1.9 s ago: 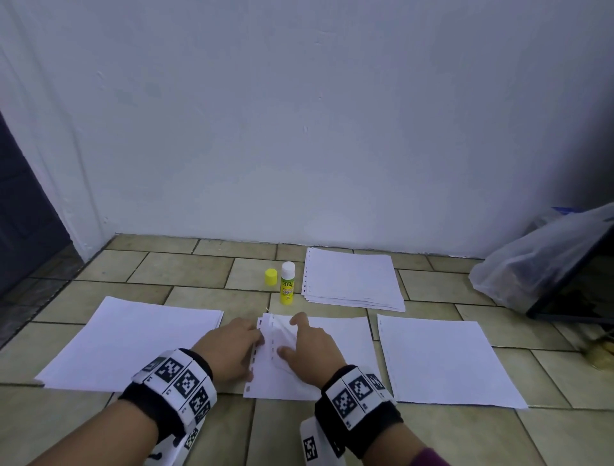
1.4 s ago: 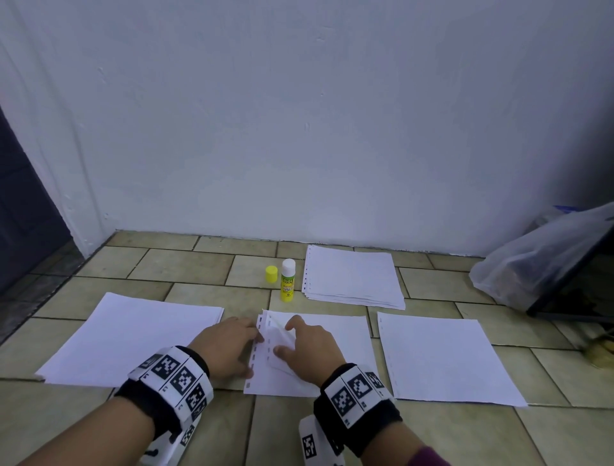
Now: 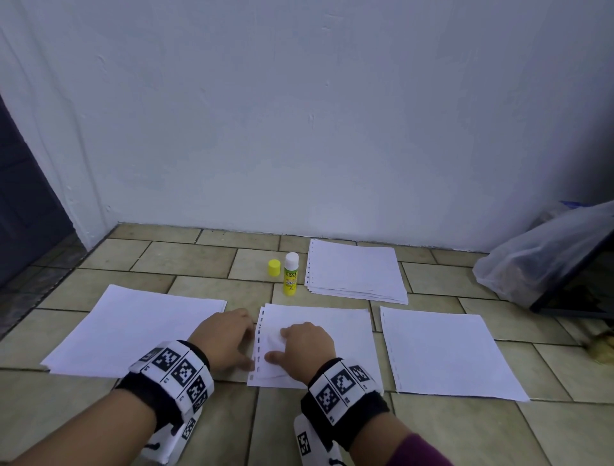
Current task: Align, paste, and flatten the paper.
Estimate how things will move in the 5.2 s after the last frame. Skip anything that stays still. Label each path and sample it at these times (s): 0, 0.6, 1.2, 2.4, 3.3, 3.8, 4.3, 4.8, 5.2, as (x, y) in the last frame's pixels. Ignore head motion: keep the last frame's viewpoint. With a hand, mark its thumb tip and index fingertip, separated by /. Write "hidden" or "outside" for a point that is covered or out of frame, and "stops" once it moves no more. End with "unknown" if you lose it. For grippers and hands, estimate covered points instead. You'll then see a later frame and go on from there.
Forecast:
left hand: (258, 363)/(254, 333) (261, 360)/(265, 317) (263, 358)/(267, 320) (245, 348)/(262, 332) (262, 366)/(259, 329) (261, 372)/(270, 304) (259, 364)/(270, 317) (265, 383)/(267, 320) (265, 381)/(267, 320)
right hand: (266, 352)/(287, 334) (270, 346)/(287, 330) (269, 349)/(287, 332) (270, 365)/(289, 330) (268, 376)/(290, 332) (267, 377)/(289, 330) (267, 368)/(289, 328) (279, 363)/(291, 324) (306, 334)/(313, 315)

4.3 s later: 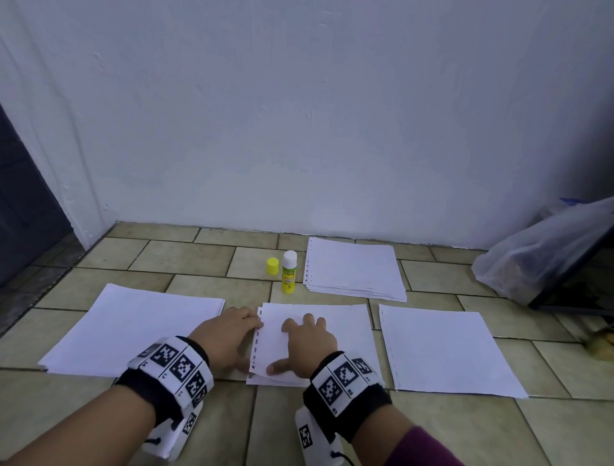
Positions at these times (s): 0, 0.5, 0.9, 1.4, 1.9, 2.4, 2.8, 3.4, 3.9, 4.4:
white perforated paper sheet: (316, 344) (315, 345) (313, 344) (307, 349) (297, 373) (300, 371) (305, 370) (301, 358) (300, 349) (299, 362)
left hand: (258, 362)/(268, 315) (263, 381)/(265, 319) (263, 379)/(266, 318) (280, 345)/(260, 321) (275, 352)/(277, 342) (275, 366)/(266, 309) (275, 364)/(264, 309) (266, 358)/(269, 329) (266, 363)/(260, 312) (270, 349)/(256, 325)
right hand: (265, 366)/(288, 327) (277, 361)/(289, 322) (304, 332)/(311, 313) (340, 328)/(346, 311) (309, 347)/(313, 327) (281, 352)/(267, 310) (300, 350)/(318, 310) (273, 356)/(288, 328) (295, 342)/(295, 308) (322, 356)/(329, 320)

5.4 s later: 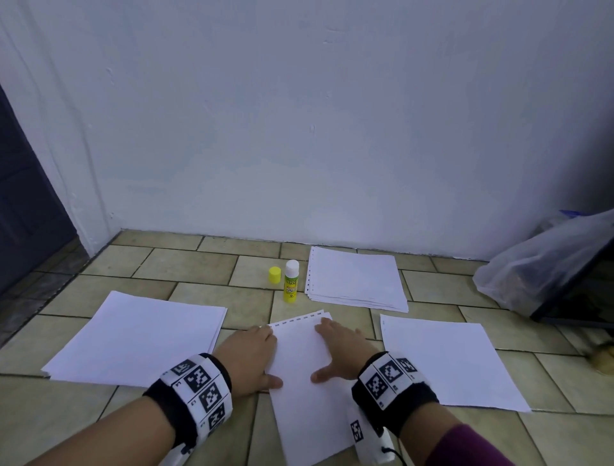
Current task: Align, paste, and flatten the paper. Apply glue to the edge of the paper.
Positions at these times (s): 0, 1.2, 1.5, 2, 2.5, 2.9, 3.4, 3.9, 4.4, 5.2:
white perforated paper sheet: (315, 381) (307, 357) (308, 357) (308, 354) (308, 351) (341, 336) (397, 235) (352, 271) (354, 269) (360, 271)
left hand: (286, 375)/(277, 337) (260, 371)/(263, 315) (259, 372)/(260, 316) (259, 373)/(260, 316) (258, 373)/(258, 317) (272, 366)/(260, 319) (262, 364)/(263, 312) (258, 366)/(260, 314) (258, 366)/(262, 315) (192, 373)/(188, 342)
right hand: (309, 378)/(316, 323) (340, 376)/(353, 310) (339, 375)/(352, 302) (338, 369)/(349, 298) (346, 371)/(339, 354) (391, 359)/(372, 339) (434, 271)/(421, 249) (378, 287)/(377, 280) (380, 276)/(383, 273) (400, 398)/(397, 316)

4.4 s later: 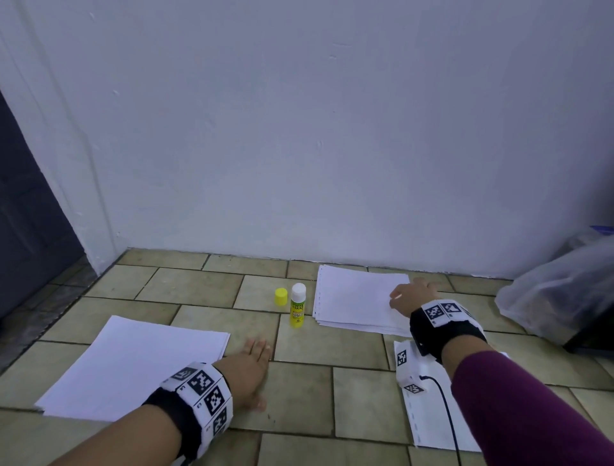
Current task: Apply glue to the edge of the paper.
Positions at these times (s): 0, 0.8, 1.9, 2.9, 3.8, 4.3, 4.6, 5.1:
yellow glue stick: (297, 306) (297, 306) (297, 306) (300, 305) (334, 316) (358, 351) (371, 363) (357, 326)
white perforated paper sheet: (365, 297) (372, 323) stops
white perforated paper sheet: (136, 368) (136, 371) (279, 392) (295, 389) (292, 396) (295, 396) (295, 401) (313, 401)
left hand: (262, 398)/(267, 341) (192, 407)/(189, 372) (290, 398)/(320, 371) (301, 409)/(318, 360) (297, 407)/(316, 354) (295, 408)/(315, 355) (283, 395)/(318, 362) (301, 413)/(302, 362)
right hand: (393, 299)/(396, 295) (418, 441)/(413, 345) (413, 399)/(409, 366) (296, 306)/(300, 295) (333, 321)/(331, 304) (355, 355)/(348, 338) (366, 366)/(359, 347) (356, 328)/(357, 313)

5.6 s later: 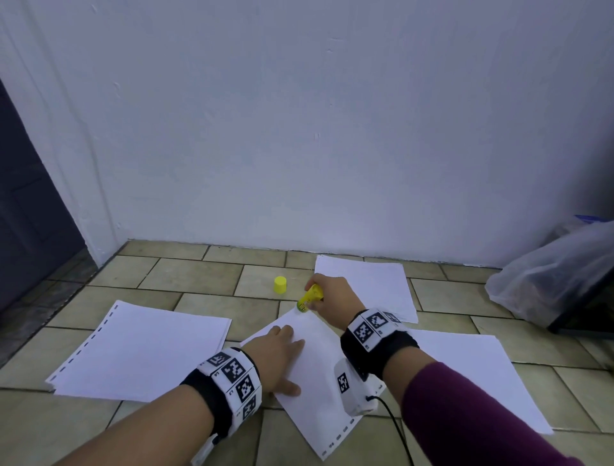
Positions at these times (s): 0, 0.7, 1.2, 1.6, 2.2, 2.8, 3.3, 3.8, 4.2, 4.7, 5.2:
yellow glue stick: (309, 298) (372, 353) (363, 314) (335, 304) (343, 327) (346, 303) (310, 303) (341, 339) (353, 316) (312, 291) (298, 293)
white perforated paper sheet: (313, 377) (315, 377) (301, 379) (296, 376) (297, 377) (298, 386) (313, 378) (312, 379) (311, 373) (317, 365) (317, 365)
left hand: (300, 389)/(303, 338) (291, 376)/(301, 338) (294, 394)/(314, 357) (306, 389)/(305, 342) (299, 384)/(304, 341) (300, 386)/(303, 345) (300, 381)/(294, 340) (284, 367)/(296, 337) (286, 385)/(294, 337) (283, 370)/(287, 326) (283, 372)/(287, 326)
right hand: (312, 302)/(307, 290) (369, 358)/(360, 342) (357, 318)/(355, 303) (333, 307)/(332, 294) (341, 330)/(334, 315) (343, 305)/(341, 291) (309, 307)/(305, 295) (340, 349)/(334, 331) (356, 315)/(365, 309) (307, 302)/(315, 288) (292, 306)/(305, 285)

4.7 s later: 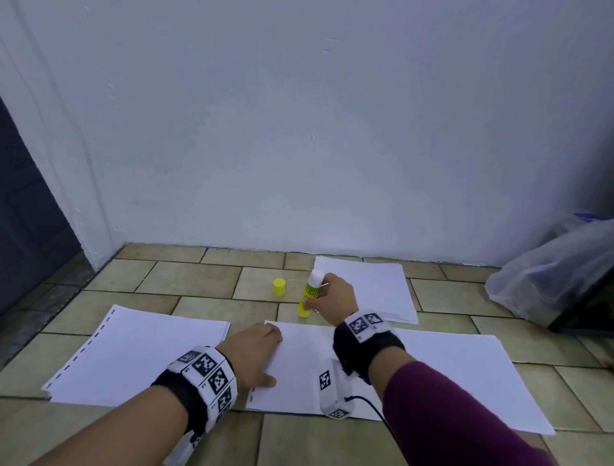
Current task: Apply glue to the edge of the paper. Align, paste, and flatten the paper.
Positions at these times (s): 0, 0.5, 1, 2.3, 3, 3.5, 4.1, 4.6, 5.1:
yellow glue stick: (311, 293) (297, 295) stops
white perforated paper sheet: (470, 377) (470, 377) (463, 381) (333, 373) (324, 379) stops
left hand: (282, 374)/(287, 329) (283, 376)/(286, 328) (282, 376)/(290, 348) (280, 381)/(282, 347) (270, 391)/(273, 343) (271, 390)/(273, 341) (257, 393)/(273, 344) (267, 391)/(277, 330) (266, 392)/(274, 332)
right hand: (306, 304)/(314, 290) (291, 308)/(304, 287) (408, 391)/(428, 346) (294, 369)/(300, 350) (284, 369)/(292, 351) (278, 375)/(287, 354) (267, 384)/(284, 352) (279, 382)/(285, 350) (310, 355)/(315, 340)

